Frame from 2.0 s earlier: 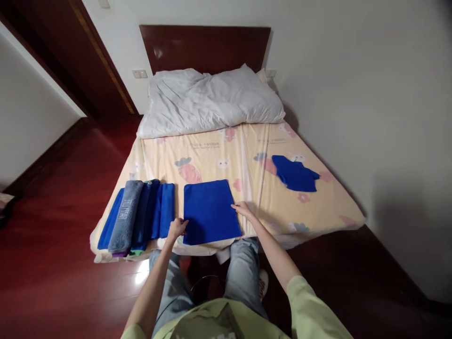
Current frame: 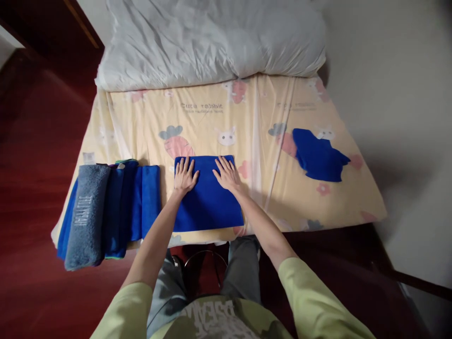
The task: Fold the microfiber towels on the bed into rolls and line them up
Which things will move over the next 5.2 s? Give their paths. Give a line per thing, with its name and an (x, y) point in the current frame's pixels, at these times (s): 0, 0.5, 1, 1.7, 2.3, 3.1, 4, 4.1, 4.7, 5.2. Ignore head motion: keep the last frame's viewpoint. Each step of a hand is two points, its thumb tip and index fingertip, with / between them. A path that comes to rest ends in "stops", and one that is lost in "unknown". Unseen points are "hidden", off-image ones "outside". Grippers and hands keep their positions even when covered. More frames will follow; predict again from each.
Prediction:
blue microfiber towel: (208, 193) (208, 193) (208, 193) (208, 204) stops
left hand: (199, 172)/(196, 160) (195, 212)/(192, 197) (179, 234)/(188, 222) (172, 246)/(183, 233) (172, 235)/(175, 228) (174, 232)/(175, 231) (174, 232)/(175, 226) (174, 231)/(175, 226) (175, 231)/(175, 225) (179, 235)/(185, 225)
right hand: (215, 169)/(215, 158) (220, 205)/(218, 190) (240, 230)/(231, 221) (245, 240)/(236, 232) (245, 229)/(241, 223) (241, 220)/(240, 216) (241, 219)/(240, 215) (241, 219)/(240, 215) (240, 218)/(240, 215) (237, 225)/(233, 219)

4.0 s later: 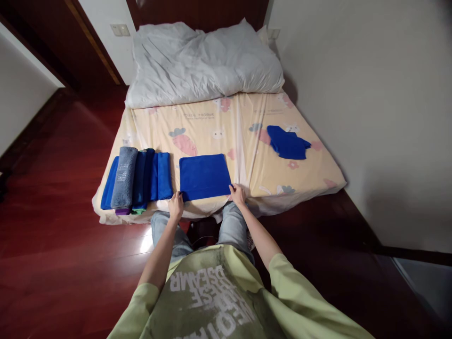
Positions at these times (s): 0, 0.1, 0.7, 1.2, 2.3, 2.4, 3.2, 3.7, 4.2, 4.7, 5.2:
left hand: (181, 194)/(181, 193) (181, 194)/(181, 193) (181, 194)/(182, 192) (185, 197)/(189, 192) (180, 201)/(187, 195) (179, 203)/(187, 197) (180, 191)/(180, 186) (181, 192)/(183, 188) (185, 195)/(190, 191) (185, 197)/(191, 189) (181, 197)/(186, 189)
right hand: (230, 186)/(230, 185) (230, 186)/(230, 185) (230, 186)/(230, 185) (228, 190)/(224, 186) (233, 194)/(225, 188) (234, 195)/(225, 190) (231, 182)/(230, 184) (230, 183)/(230, 185) (230, 188)/(225, 183) stops

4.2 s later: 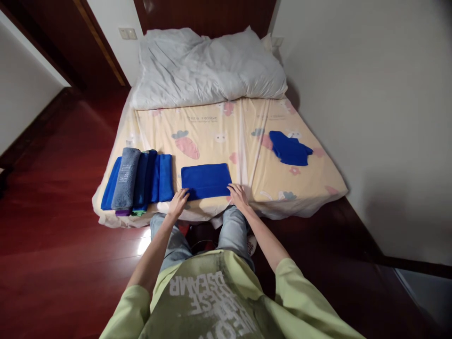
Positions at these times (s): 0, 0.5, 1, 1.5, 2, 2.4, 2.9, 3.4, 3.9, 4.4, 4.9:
left hand: (186, 198)/(191, 194) (186, 200)/(192, 192) (182, 200)/(187, 192) (183, 195)/(184, 190) (184, 195)/(185, 191) (186, 198)/(191, 194) (187, 203)/(194, 195) (184, 194)/(187, 187) (184, 188)/(185, 185) (188, 198)/(192, 190) (184, 199)/(189, 195)
right hand: (232, 192)/(226, 187) (232, 196)/(225, 188) (234, 193)/(232, 189) (233, 188)/(233, 190) (232, 189)/(233, 190) (233, 191)/(231, 186) (235, 197)/(226, 190) (233, 189)/(232, 188) (230, 185)/(230, 184) (229, 192)/(224, 187) (228, 179)/(223, 178)

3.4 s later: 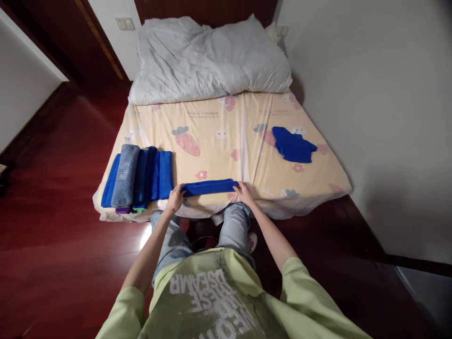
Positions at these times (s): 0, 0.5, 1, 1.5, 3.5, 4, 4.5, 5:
blue microfiber towel: (209, 187) (209, 186) (209, 186) (205, 184) (154, 173) stops
blue microfiber towel: (293, 146) (293, 146) (293, 146) (293, 146) (296, 137) (287, 150) (230, 207) (242, 204)
right hand: (234, 187)/(233, 186) (231, 183)/(231, 181) (230, 190)/(225, 185) (229, 176)/(223, 175) (290, 155)/(289, 149) (292, 137)/(282, 135) (222, 185)/(214, 183) (278, 179)/(277, 172)

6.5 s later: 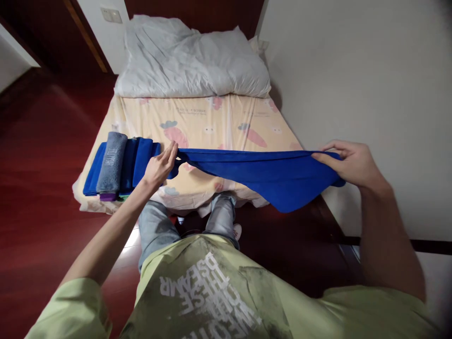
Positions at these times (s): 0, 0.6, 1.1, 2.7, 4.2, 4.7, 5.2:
blue microfiber towel: (254, 171) (262, 178) (235, 163) (228, 146) (218, 167) (221, 162) (221, 162)
left hand: (169, 158)/(179, 145) (181, 162)/(182, 161) (148, 131)/(150, 128) (169, 162)/(175, 160) (182, 139)/(177, 137) (197, 168)/(192, 156) (192, 170)/(188, 161)
right hand: (312, 156)/(317, 156) (323, 158)/(328, 159) (324, 167)/(324, 167) (279, 169)/(275, 169) unknown

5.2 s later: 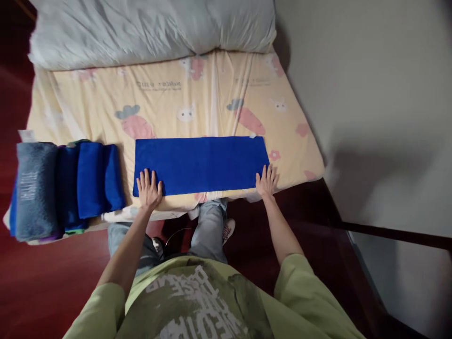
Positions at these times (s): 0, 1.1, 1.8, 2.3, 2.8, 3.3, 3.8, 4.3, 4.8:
blue microfiber towel: (203, 165) (203, 165) (204, 166) (205, 166) (205, 166) (199, 161) (154, 185) (147, 184) (128, 122)
left hand: (162, 184)/(155, 171) (190, 209)/(195, 211) (208, 140)/(206, 141) (205, 135)/(205, 134) (205, 130)/(205, 128) (159, 91)/(158, 93) outside/(3, 119) (34, 116)/(39, 117) (34, 136)/(49, 126)
right hand: (257, 175)/(264, 165) (208, 191)/(207, 189) stops

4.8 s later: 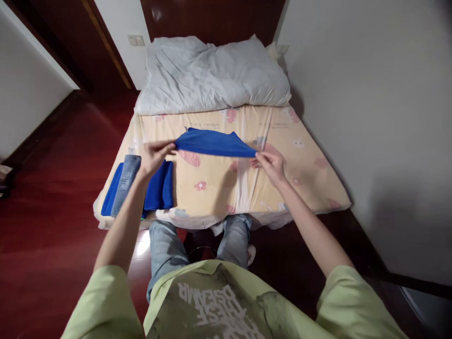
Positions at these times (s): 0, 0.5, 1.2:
blue microfiber towel: (213, 143) (212, 182) (212, 186)
left hand: (175, 146)/(175, 142) (187, 203)/(186, 203) (187, 206)/(185, 208)

